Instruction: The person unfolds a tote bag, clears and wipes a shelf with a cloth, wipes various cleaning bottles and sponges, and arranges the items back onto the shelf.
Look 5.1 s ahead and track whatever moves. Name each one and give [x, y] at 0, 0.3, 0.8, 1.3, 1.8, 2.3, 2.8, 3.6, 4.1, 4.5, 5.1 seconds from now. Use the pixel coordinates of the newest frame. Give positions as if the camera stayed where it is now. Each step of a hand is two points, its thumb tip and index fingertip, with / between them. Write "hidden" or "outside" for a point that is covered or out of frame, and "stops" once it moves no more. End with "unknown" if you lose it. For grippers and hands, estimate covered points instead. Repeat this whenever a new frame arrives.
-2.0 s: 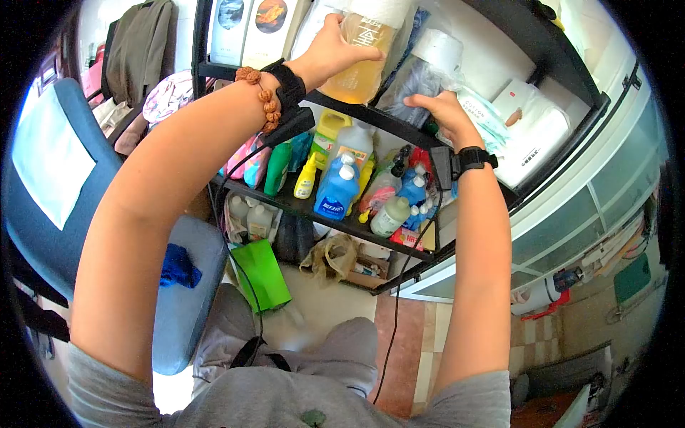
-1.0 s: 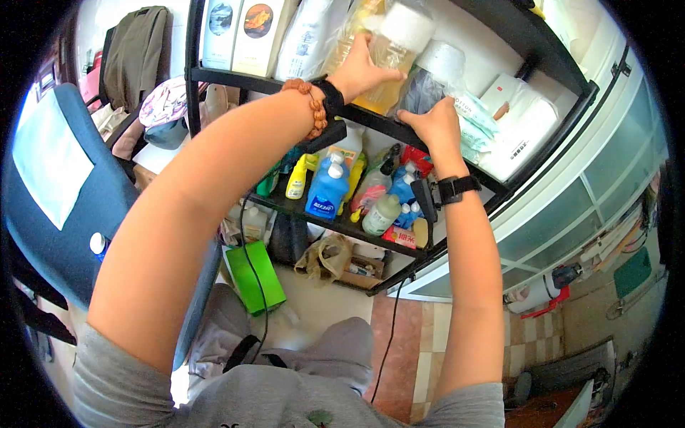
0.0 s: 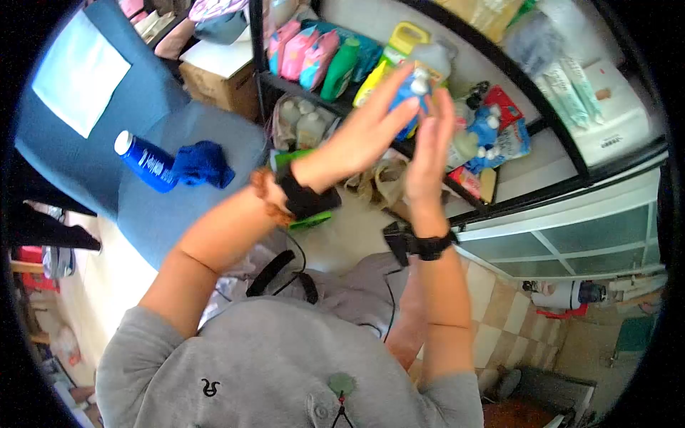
green tote bag with white handles: [300, 193] [300, 193] [300, 193] [300, 193] [298, 177] [321, 198] [323, 198] [318, 195] [338, 159] [380, 144] [630, 221]
left hand: [415, 105]/[405, 67] [368, 176]/[374, 152] [141, 158]/[92, 173] [130, 150]/[110, 151] [134, 157]/[100, 163] [237, 171]/[230, 143] [220, 165]/[219, 143] [212, 172]/[217, 150] [221, 182]/[222, 152] [262, 152]/[274, 125] [484, 93]/[452, 17]
right hand: [425, 117]/[432, 89] [380, 153]/[354, 149] [332, 154]/[329, 140] [316, 202]/[332, 191] [319, 194]/[323, 196] [326, 181]/[332, 181] [307, 195]/[319, 175] [355, 200]/[357, 194] [393, 182]/[389, 172] [441, 248]/[430, 233] [637, 256]/[604, 238]

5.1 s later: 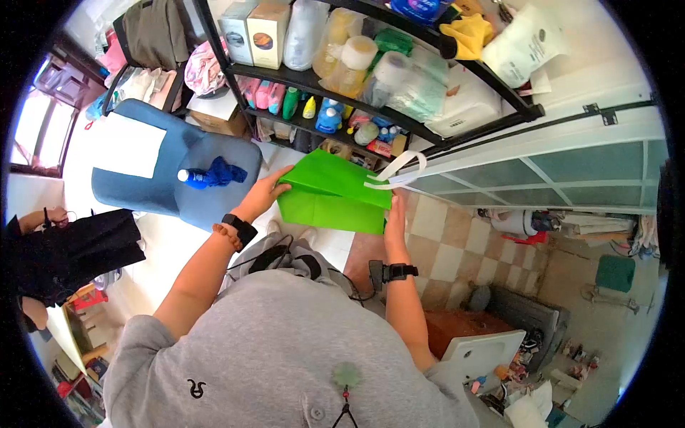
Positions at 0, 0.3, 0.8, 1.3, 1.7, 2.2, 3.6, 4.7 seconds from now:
green tote bag with white handles: [335, 193] [344, 206] [364, 201] [332, 174] [331, 170] [329, 169] [316, 173] [311, 122]
left hand: [290, 188]/[292, 167] [293, 188]/[288, 168] [307, 227]/[326, 145] [300, 146]/[296, 141] [309, 171]/[326, 122] [300, 162]/[301, 148] [304, 157]/[309, 141] [243, 114]/[243, 104]
right hand: [394, 197]/[391, 189] [404, 212]/[405, 191] [403, 207]/[408, 192] [427, 196]/[442, 187] [369, 178]/[375, 164] [368, 163]/[381, 146] [364, 153]/[370, 150] [422, 175]/[385, 158]

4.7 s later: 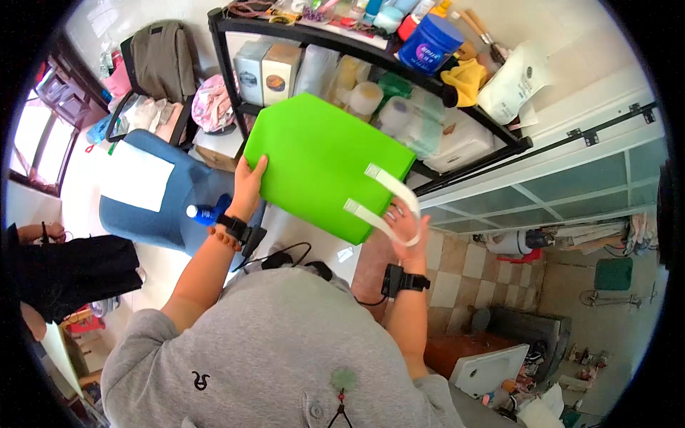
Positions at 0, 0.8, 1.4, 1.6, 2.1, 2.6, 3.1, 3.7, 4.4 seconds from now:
green tote bag with white handles: [326, 166] [330, 170] [316, 188] [314, 183] [318, 192] [352, 187] [342, 210] [325, 223] [325, 233]
left hand: [264, 157]/[263, 147] [266, 164]/[268, 156] [264, 190]/[268, 186] [264, 189]/[270, 185] [272, 195]/[269, 193] [312, 185]/[335, 160] [298, 199]/[299, 197] [292, 193]/[290, 184] [297, 204]/[298, 201]
right hand: [430, 212]/[397, 198] [408, 201]/[385, 193] [400, 206]/[374, 193] [372, 200]/[353, 199] [361, 197]/[360, 185] [342, 220]/[342, 208] [382, 206]/[385, 196] [347, 260]/[365, 218] [360, 237]/[364, 231]

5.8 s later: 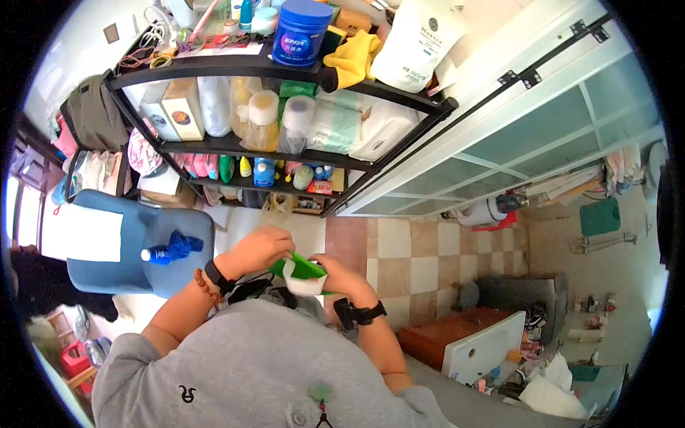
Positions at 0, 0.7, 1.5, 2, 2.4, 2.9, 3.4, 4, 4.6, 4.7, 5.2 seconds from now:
green tote bag with white handles: [301, 274] [272, 220] [245, 169] [265, 182] [304, 168] [336, 148] [319, 129] [330, 114] [309, 106] stops
left hand: [287, 257]/[288, 250] [264, 214]/[268, 201] [237, 181]/[235, 173] [265, 177]/[266, 170] [268, 133]/[273, 132] [300, 164]/[301, 156] [285, 129]/[286, 116] [282, 113]/[277, 102] [190, 146]/[187, 139] [197, 142]/[194, 134] [160, 89]/[159, 76]
right hand: [312, 279]/[309, 258] [307, 235]/[315, 214] [278, 193]/[289, 164] [302, 206]/[304, 193] [338, 229]/[350, 197] [365, 185]/[367, 175] [364, 146]/[366, 140] [364, 121]/[365, 125] [316, 142]/[320, 144] [292, 143]/[299, 141] [225, 62]/[230, 52]

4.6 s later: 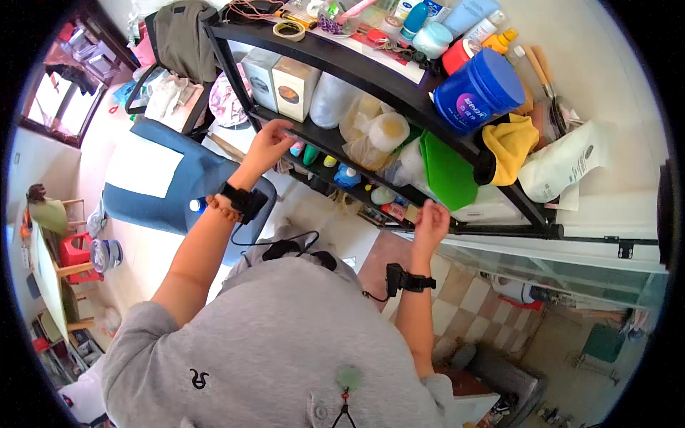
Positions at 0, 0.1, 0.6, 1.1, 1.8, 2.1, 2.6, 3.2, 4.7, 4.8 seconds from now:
blue lidded plastic jar: [478, 92] [478, 92] [478, 92] [481, 91] [342, 138] [339, 130] [337, 127] [333, 147] [445, 23] [430, 21]
yellow cloth with black trim: [508, 148] [508, 148] [508, 148] [508, 148] [508, 148] [508, 148] [508, 148] [508, 148] [502, 138] [525, 159]
yellow and green sponge: [490, 101] [490, 101] [490, 101] [490, 101] [490, 101] [490, 101] [490, 101] [490, 101] [490, 101] [476, 98]
left hand: [293, 140]/[291, 129] [302, 139]/[301, 126] [282, 70]/[285, 51] [275, 115]/[279, 105] [312, 144]/[323, 125] [317, 145]/[322, 125] [323, 149]/[325, 120] [330, 177]/[337, 119] [456, 64]/[452, 7] [445, 62]/outside
right hand: [429, 203]/[431, 204] [408, 195]/[414, 194] [392, 93]/[404, 84] [456, 72]/[531, 87] [321, 146]/[366, 125] [314, 133]/[355, 113] [317, 134]/[355, 112] [385, 150]/[438, 112] [536, 124]/[541, 110] [485, 107]/[493, 91]

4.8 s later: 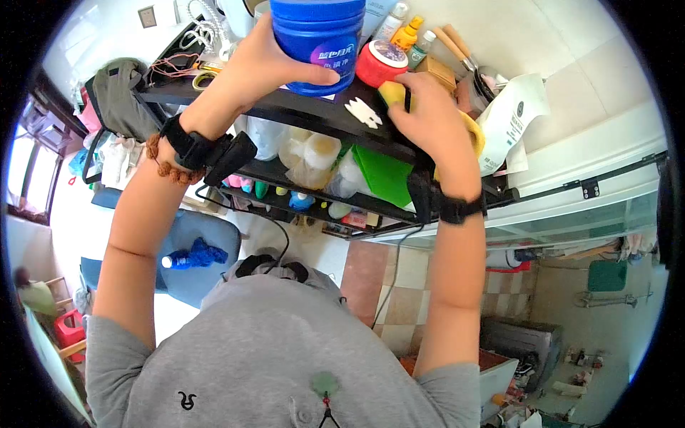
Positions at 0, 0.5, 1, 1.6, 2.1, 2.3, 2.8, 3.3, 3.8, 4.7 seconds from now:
blue lidded plastic jar: [318, 43] [284, 47] [331, 51] [387, 73] [390, 84] [377, 91] stops
small white clip: [363, 112] [363, 112] [366, 111] [421, 88] [444, 43] [337, 61] [316, 95] [324, 92] hidden hidden
yellow and green sponge: [393, 95] [411, 73] [400, 69] hidden hidden hidden hidden hidden hidden hidden
dark blue bottle with white cap: [177, 260] [177, 260] [177, 260] [177, 260] [177, 260] [177, 260] [177, 260] [177, 260] [178, 261] [162, 268]
left hand: [336, 79]/[320, 18] [297, 93]/[278, 26] [331, 96]/[313, 29] [380, 113]/[370, 54] [373, 115]/[369, 56] [332, 140]/[342, 91] [240, 184]/[238, 186] [244, 192]/[271, 196] [177, 271]/[159, 260] [152, 268]/[146, 262]
right hand: [396, 104]/[401, 86] [415, 72]/[427, 68] [366, 122]/[369, 106] [420, 91]/[425, 87] [443, 50]/[448, 47] [346, 63]/[344, 52] [298, 99]/[296, 87] [240, 215]/[242, 190] [279, 266]/[285, 255] [265, 288]/[271, 283]

